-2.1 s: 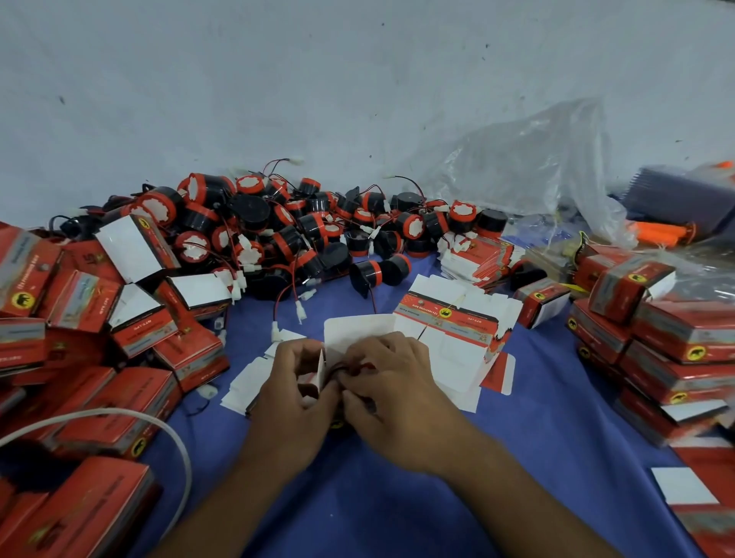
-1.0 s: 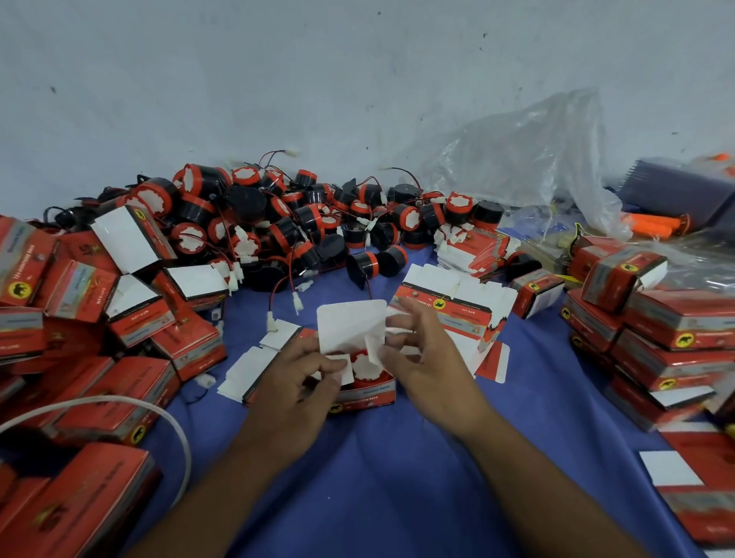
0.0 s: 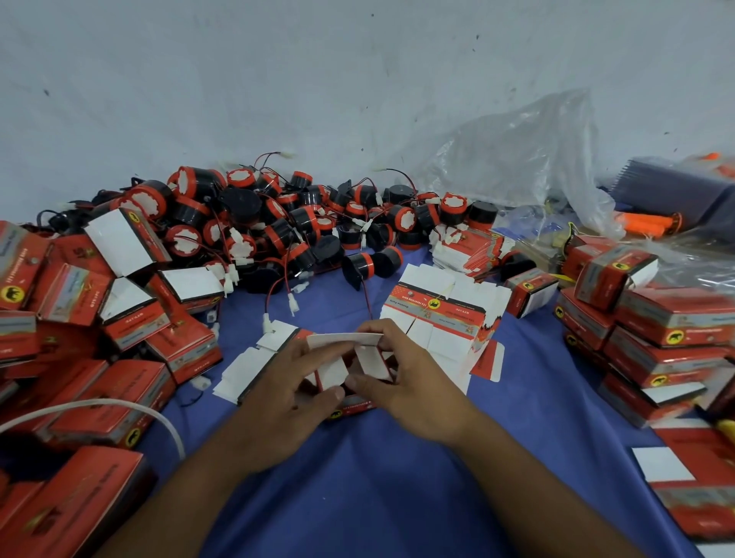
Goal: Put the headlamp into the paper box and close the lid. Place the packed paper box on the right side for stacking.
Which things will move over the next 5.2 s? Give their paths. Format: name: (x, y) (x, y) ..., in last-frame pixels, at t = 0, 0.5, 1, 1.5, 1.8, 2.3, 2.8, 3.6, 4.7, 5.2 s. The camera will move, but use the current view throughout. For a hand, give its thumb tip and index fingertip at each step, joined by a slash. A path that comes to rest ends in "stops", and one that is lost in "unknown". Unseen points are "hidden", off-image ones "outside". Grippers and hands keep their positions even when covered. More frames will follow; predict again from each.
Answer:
red paper box: (349, 374) (350, 374) (347, 376) (350, 376) (348, 380) (352, 386) (350, 383) (346, 380) (338, 370) (328, 368)
left hand: (339, 385)/(356, 340) (333, 382)/(317, 366) (344, 366)/(317, 352) (345, 375)/(360, 352) (347, 384)/(357, 355) (344, 378)/(353, 357) (324, 384)/(335, 355) (336, 385)/(344, 349) (325, 378)/(335, 357) (173, 347)/(187, 324)
right hand: (347, 371)/(352, 339) (342, 373)/(355, 338) (345, 362)/(351, 342) (357, 350)/(347, 338) (358, 363)/(348, 346) (350, 367)/(356, 359) (352, 375)/(343, 345) (350, 370)/(339, 345) (349, 385)/(341, 355) (348, 381)/(341, 350)

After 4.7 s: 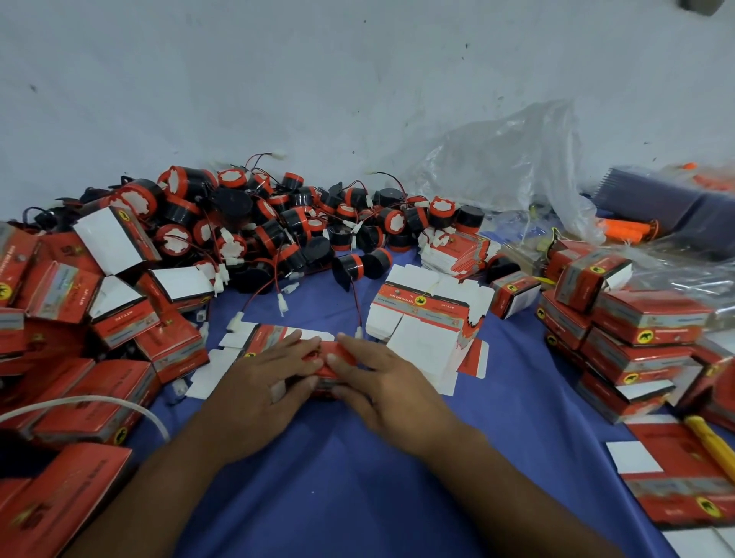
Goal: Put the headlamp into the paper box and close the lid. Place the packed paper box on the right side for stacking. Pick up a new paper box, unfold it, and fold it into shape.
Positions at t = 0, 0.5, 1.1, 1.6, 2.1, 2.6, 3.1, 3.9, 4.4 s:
red paper box: (327, 368) (317, 367) (398, 249) (565, 236) hidden hidden hidden hidden hidden
red paper box: (255, 347) (255, 347) (255, 347) (255, 347) (255, 347) (255, 347) (276, 346) (311, 345) (323, 338)
left hand: (314, 376)/(325, 356) (163, 345)/(177, 323) (262, 308)/(277, 307) (283, 296)/(292, 304) (221, 318)/(236, 319) (334, 318)/(336, 306) (334, 365)/(299, 338) (269, 333)/(274, 317) (289, 320)/(338, 324)
right hand: (338, 383)/(330, 354) (337, 379)/(331, 349) (411, 258)/(416, 234) (558, 229)/(598, 228) (529, 234)/(548, 218) (422, 301)/(445, 273) (333, 379)/(333, 365) (346, 365)/(354, 366) (309, 386)/(325, 358)

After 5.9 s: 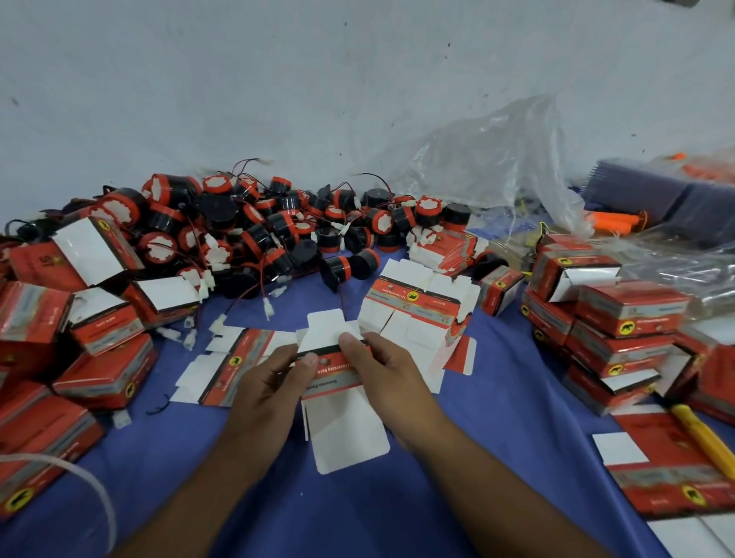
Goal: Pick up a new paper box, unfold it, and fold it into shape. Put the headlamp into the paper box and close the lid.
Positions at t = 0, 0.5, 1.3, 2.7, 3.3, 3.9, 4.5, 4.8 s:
red paper box: (333, 380) (332, 391) (372, 409) (340, 378) (340, 377) (331, 366) (333, 386) (328, 379)
left hand: (313, 354)/(332, 353) (308, 357)/(297, 315) (367, 415)/(359, 363) (362, 393)/(327, 343) (363, 394)/(333, 346) (325, 381)/(295, 363) (239, 309)/(236, 313) (250, 292)/(245, 311)
right hand: (342, 331)/(333, 349) (346, 339)/(338, 324) (361, 349)/(355, 350) (333, 361)/(333, 311) (333, 362)/(342, 324) (327, 388)/(349, 346) (315, 395)/(349, 340) (342, 351)/(358, 322)

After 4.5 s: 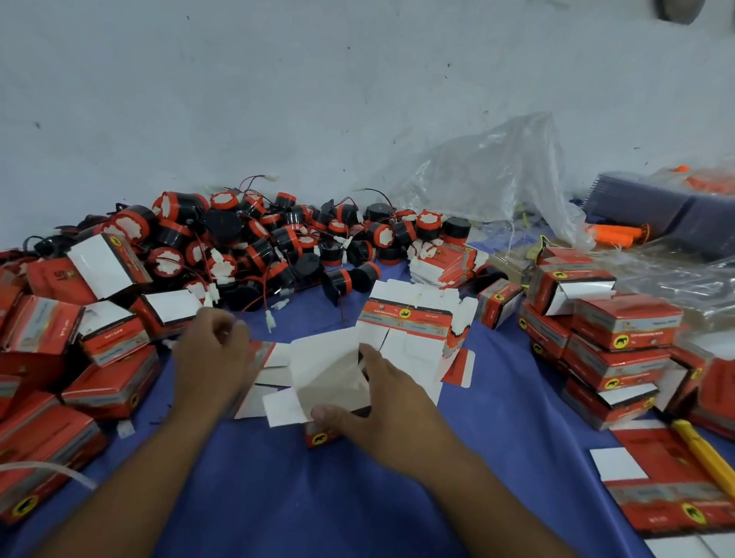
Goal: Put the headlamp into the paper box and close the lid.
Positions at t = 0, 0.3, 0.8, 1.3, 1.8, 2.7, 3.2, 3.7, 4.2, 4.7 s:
red paper box: (327, 397) (321, 390) (313, 407) (313, 407) (303, 404) (311, 396) (305, 414) (303, 410) (304, 400) (303, 399)
black and red headlamp: hidden hidden (416, 247) (328, 361) (328, 383) (328, 380) (324, 382) (314, 405) (318, 403) (311, 401)
left hand: (241, 322)/(239, 325) (253, 305)/(248, 323) (335, 162)/(364, 198) (276, 302)/(294, 349) (284, 353)/(279, 389) (321, 422)/(310, 383) (293, 428)/(299, 382) (233, 410)/(242, 401) (295, 423)/(324, 417) (240, 408)/(268, 408)
right hand: (312, 407)/(347, 353) (337, 363)/(356, 335) (385, 318)/(443, 256) (328, 388)/(337, 323) (304, 399)/(315, 367) (324, 400)/(339, 382) (329, 400)/(340, 378) (323, 411)/(337, 420) (321, 412)/(335, 419) (321, 415)/(330, 417)

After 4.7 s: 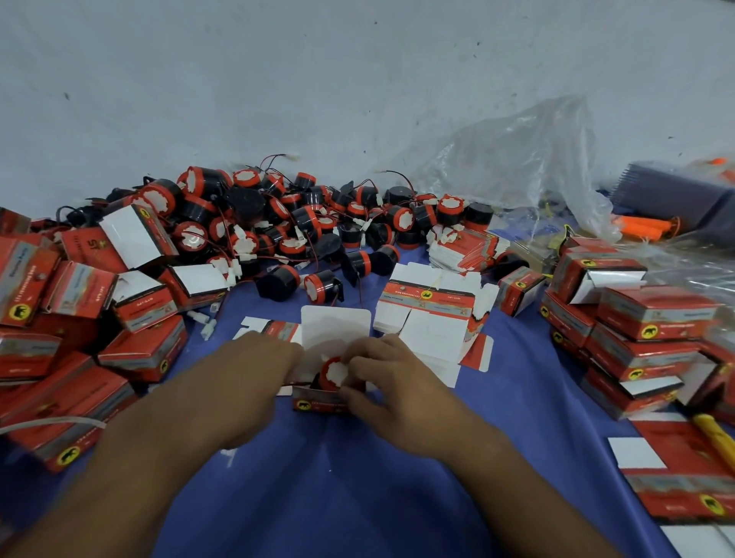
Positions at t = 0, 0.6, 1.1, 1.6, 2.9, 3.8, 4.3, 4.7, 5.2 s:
red paper box: (330, 370) (329, 372) (329, 373) (326, 367) (321, 366) (332, 346) (336, 362) (333, 366) (337, 377)
black and red headlamp: (333, 375) (332, 374) (329, 377) hidden (327, 370) (336, 350) hidden hidden hidden
left hand: (265, 377)/(292, 379) (305, 331)/(312, 332) (295, 376)/(278, 390) (287, 378)/(290, 391) (288, 359)/(286, 370) (303, 343)/(304, 330) (320, 361)/(321, 350) (327, 374)/(332, 348) (328, 367)/(335, 343)
right hand: (342, 389)/(351, 391) (344, 388)/(349, 393) (339, 380)/(347, 379) (312, 380)/(303, 355) (326, 390)/(326, 373) (342, 361)/(351, 332) (344, 354)/(353, 328) (337, 372)/(336, 346) (344, 360)/(336, 344)

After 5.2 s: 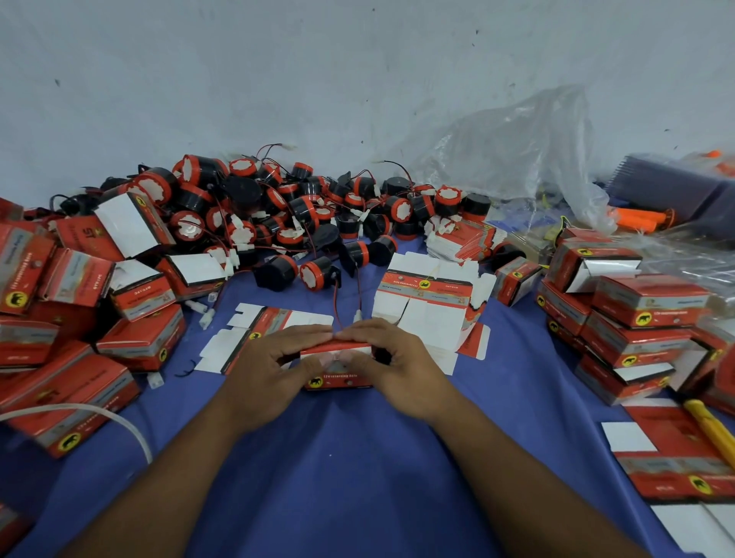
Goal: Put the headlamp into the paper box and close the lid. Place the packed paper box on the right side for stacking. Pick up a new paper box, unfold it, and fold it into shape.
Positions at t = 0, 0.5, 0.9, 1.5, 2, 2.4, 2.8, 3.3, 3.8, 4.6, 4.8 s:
red paper box: (336, 364) (335, 367) (335, 364) (337, 357) (624, 217) (568, 222) stops
red paper box: (253, 336) (253, 336) (253, 336) (253, 336) (274, 331) (281, 366) (282, 385) (329, 300) (382, 303) (393, 326) (383, 337)
left hand: (328, 355)/(334, 331) (322, 356)/(334, 334) (327, 372)/(335, 337) (305, 353)/(308, 325) (295, 357)/(272, 336) (312, 376)/(262, 323) (306, 385)/(263, 336) (315, 287)/(323, 264) (338, 307)/(350, 289) (351, 344)/(346, 297) (352, 349)/(333, 293)
right hand: (344, 347)/(335, 332) (347, 355)/(336, 334) (340, 370)/(331, 335) (341, 366)/(342, 326) (455, 259)/(447, 256) (329, 376)/(330, 357) (325, 375)/(325, 341) (324, 351)/(336, 288) (379, 297)/(375, 292) (397, 287)/(387, 271) (388, 296)/(371, 282)

